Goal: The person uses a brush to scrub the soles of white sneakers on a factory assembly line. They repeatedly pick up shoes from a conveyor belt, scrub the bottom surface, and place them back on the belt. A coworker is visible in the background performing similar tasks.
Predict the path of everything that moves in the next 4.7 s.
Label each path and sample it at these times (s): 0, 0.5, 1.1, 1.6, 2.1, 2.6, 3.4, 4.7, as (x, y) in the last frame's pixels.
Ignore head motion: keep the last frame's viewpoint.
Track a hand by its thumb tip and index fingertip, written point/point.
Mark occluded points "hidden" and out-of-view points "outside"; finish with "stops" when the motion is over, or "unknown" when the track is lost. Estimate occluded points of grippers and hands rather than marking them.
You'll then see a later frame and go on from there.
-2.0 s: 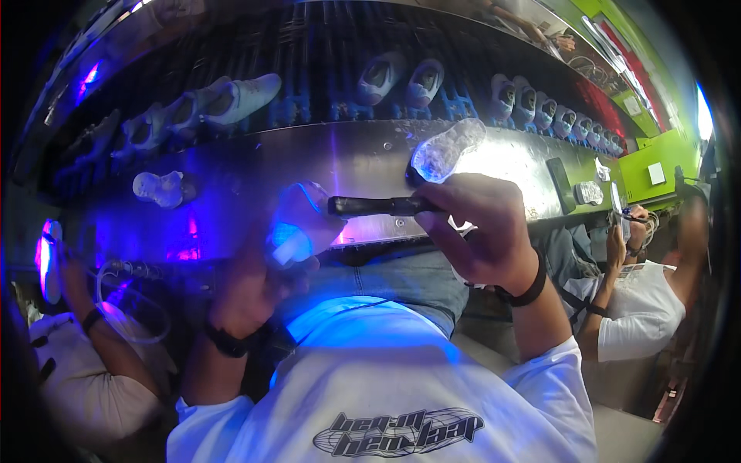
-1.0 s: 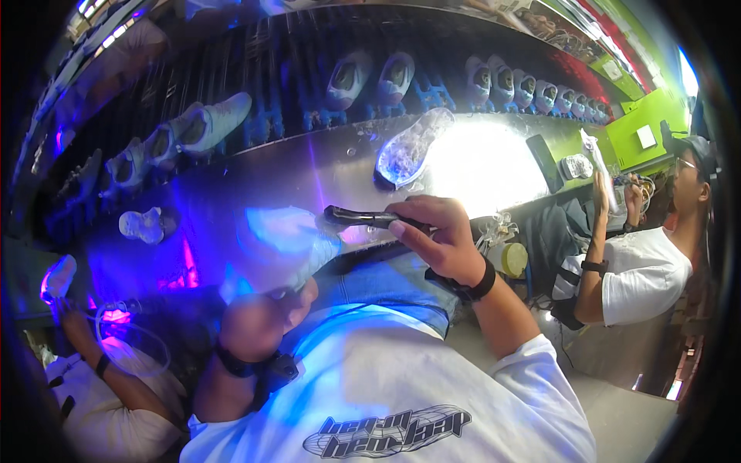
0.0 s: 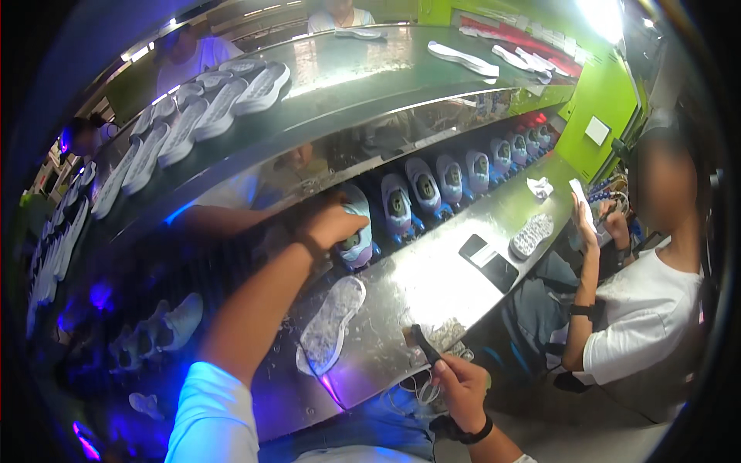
black-handled brush: (426, 347) (429, 354) (394, 390) (420, 425) (447, 412) (403, 429) (329, 452) (254, 432)
white sneaker: (354, 228) (352, 245) stops
white sneaker: (275, 270) (277, 279) (279, 275) (280, 268) (217, 388) (237, 393) (244, 442) outside
left hand: (360, 222)/(343, 198) (306, 234)/(303, 218) (269, 283)/(258, 268) (283, 277)/(268, 253) (194, 409)/(195, 381) (241, 420)/(222, 393) outside/(220, 433) outside
right hand: (438, 364)/(431, 364) (440, 369)/(431, 372) (411, 409)/(400, 402) (429, 447)/(419, 438) (455, 426)/(442, 420) (415, 446)/(404, 437) outside (267, 440)/(273, 434)

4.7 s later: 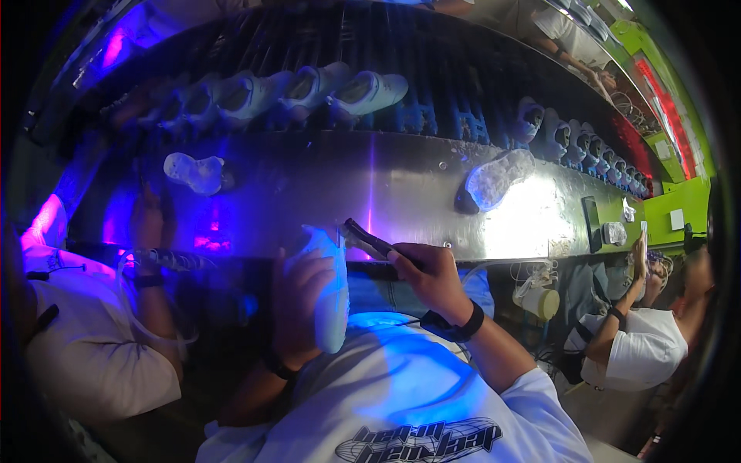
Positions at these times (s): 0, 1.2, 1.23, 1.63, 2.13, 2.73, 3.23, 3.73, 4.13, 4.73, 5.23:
black-handled brush: (373, 242) (386, 295) (386, 294) (423, 272) (400, 228) (377, 234) (393, 228) (403, 230) (407, 258) (420, 244) (417, 216)
white sneaker: (324, 287) (334, 274) (335, 274) (370, 251) (350, 213) (325, 190) (307, 212) (345, 255) (337, 242) (335, 230) (342, 225)
left hand: (344, 301)/(331, 273) (347, 280)/(342, 250) (349, 278)/(343, 248) (357, 266)/(362, 216) (341, 239)/(347, 192) (327, 235)/(327, 184) (328, 243)/(289, 171) (351, 280)/(326, 198) (332, 253)/(326, 208) (310, 211)/(316, 201) (304, 217)/(334, 228)
right hand: (392, 257)/(392, 254) (410, 312)/(404, 300) (412, 313)/(406, 300) (449, 293)/(449, 274) (422, 245)/(418, 226) (393, 247)/(391, 234) (411, 249)/(408, 239) (428, 250)/(429, 237) (437, 273)/(433, 259) (465, 264)/(464, 245) (468, 232)/(466, 206)

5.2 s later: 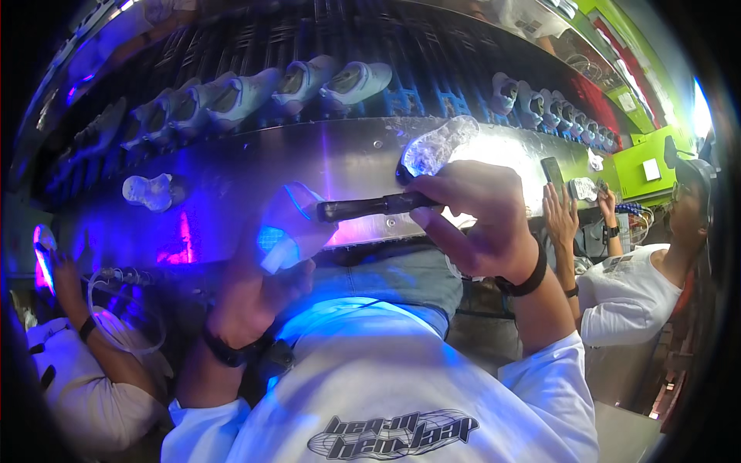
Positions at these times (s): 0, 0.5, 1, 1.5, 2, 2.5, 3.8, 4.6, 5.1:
black-handled brush: (368, 207) (383, 202) (393, 215) (412, 187) (513, 202) (508, 220) (391, 251) (299, 235) (297, 249)
white sneaker: (295, 226) (305, 230) (313, 234) (350, 235) (456, 94) (462, 85) (449, 89) stops
white sneaker: (301, 82) (301, 82) (301, 82) (301, 82) hidden hidden (200, 194) (211, 298) (213, 297)
left hand: (258, 221)/(291, 226) (284, 242)/(318, 247) (300, 248)/(333, 260) (287, 212)/(344, 223) (443, 102)/(434, 74) (434, 81)/(438, 61) (231, 213)/(203, 174) (281, 297)/(252, 270) (273, 300)/(248, 272)
right hand: (423, 216)/(418, 190) (425, 210)/(417, 185) (419, 223)/(414, 208) (433, 214)/(429, 207) (518, 225)/(507, 220) (513, 238)/(503, 234) (414, 278)/(413, 265) (318, 246)/(323, 250) (318, 262)/(319, 253)

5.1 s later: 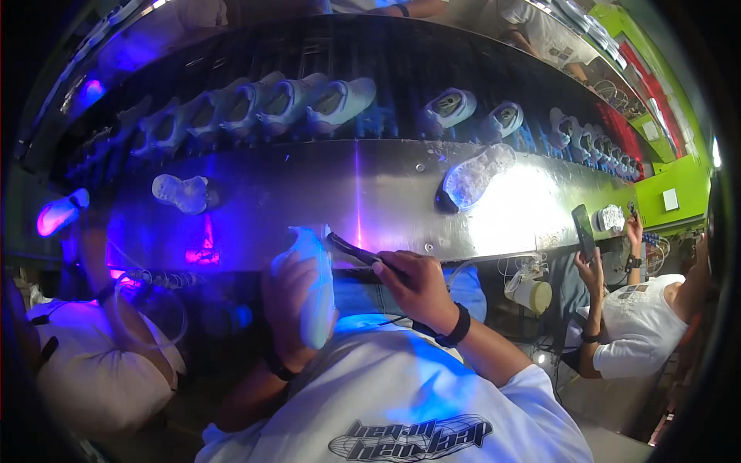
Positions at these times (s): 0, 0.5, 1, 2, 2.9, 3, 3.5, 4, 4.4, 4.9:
black-handled brush: (359, 255) (370, 291) (400, 261) (350, 233) (354, 224) (351, 242) (360, 273) (346, 238) (329, 216) (334, 230)
white sneaker: (311, 285) (316, 273) (344, 243) (292, 191) (302, 254) (298, 248) (281, 235) (287, 233) (273, 232) (267, 234)
left hand: (331, 300)/(316, 270) (332, 285)/(319, 242) (339, 258)/(336, 206) (299, 228)/(289, 179) (298, 275)/(289, 208) (294, 269)/(285, 205) (268, 231)/(267, 193) (251, 216)/(277, 223) (249, 231)/(279, 250) (255, 248)/(258, 265)
right hand: (378, 269)/(379, 261) (392, 307)/(387, 296) (424, 281)/(425, 262) (360, 244)/(360, 237) (376, 247)/(379, 237) (374, 259)/(376, 248) (385, 289)/(387, 274) (389, 255)/(385, 233) (374, 233)/(367, 206) (360, 242)/(359, 224)

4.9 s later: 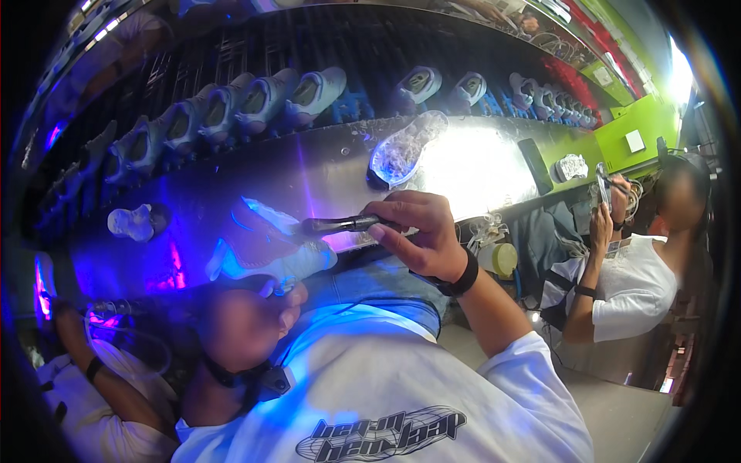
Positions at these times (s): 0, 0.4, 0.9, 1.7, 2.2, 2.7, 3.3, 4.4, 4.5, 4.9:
black-handled brush: (345, 225) (352, 204) (420, 191) (412, 213) (380, 227) (312, 235) (292, 269) (329, 274) (333, 264) (300, 226)
white sneaker: (269, 245) (288, 252) (360, 106) (406, 83) stops
white sneaker: (263, 100) (263, 100) (263, 100) (283, 91) (224, 140) (228, 274) (239, 290) (259, 266) (260, 258) (231, 229)
left hand: (257, 264)/(268, 281) (246, 237)/(293, 240) (352, 113)/(344, 92) (266, 108)/(271, 83) (196, 156)/(199, 138) (260, 280)/(228, 247) (269, 299)/(241, 273) (278, 270)/(250, 229) (277, 267)/(251, 223) (258, 249)/(238, 207)
right hand: (376, 231)/(370, 213) (376, 219)/(375, 213) (435, 214)/(431, 211) (425, 231)/(421, 225) (394, 246)/(392, 235) (333, 249)/(334, 250) (311, 276)/(310, 273) (352, 292)/(349, 275) (358, 281)/(355, 262) (325, 240)/(319, 225)

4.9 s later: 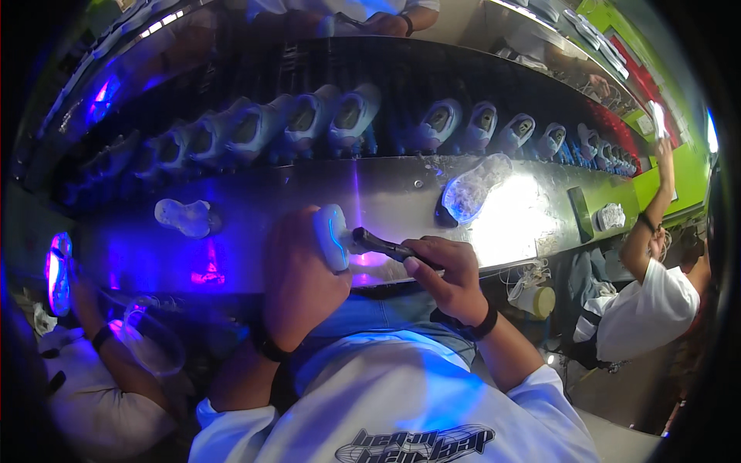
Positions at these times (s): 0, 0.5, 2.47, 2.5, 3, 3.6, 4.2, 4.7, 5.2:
black-handled brush: (386, 247) (362, 252) (415, 285) (415, 285) (432, 287) (440, 255) (443, 264) (457, 259) (464, 256)
white sneaker: (332, 238) (304, 208) (335, 271) (335, 271) (337, 268) (344, 268) (359, 273) (378, 272) (383, 275)
left hand: (336, 260)/(328, 217) (318, 252)/(304, 207) (316, 273)/(299, 219) (317, 274)/(300, 220) (309, 248)/(312, 247) (311, 271)/(350, 286) (344, 286)/(381, 306) (366, 281)/(390, 307) (371, 265)/(404, 286)
right hand: (408, 263)/(403, 248) (377, 266)/(377, 256) (452, 302)/(449, 287) (452, 302)/(449, 286) (470, 302)/(467, 285) (482, 267)/(481, 244) (469, 273)/(462, 257) (487, 270)/(483, 250) (482, 269)/(475, 258)

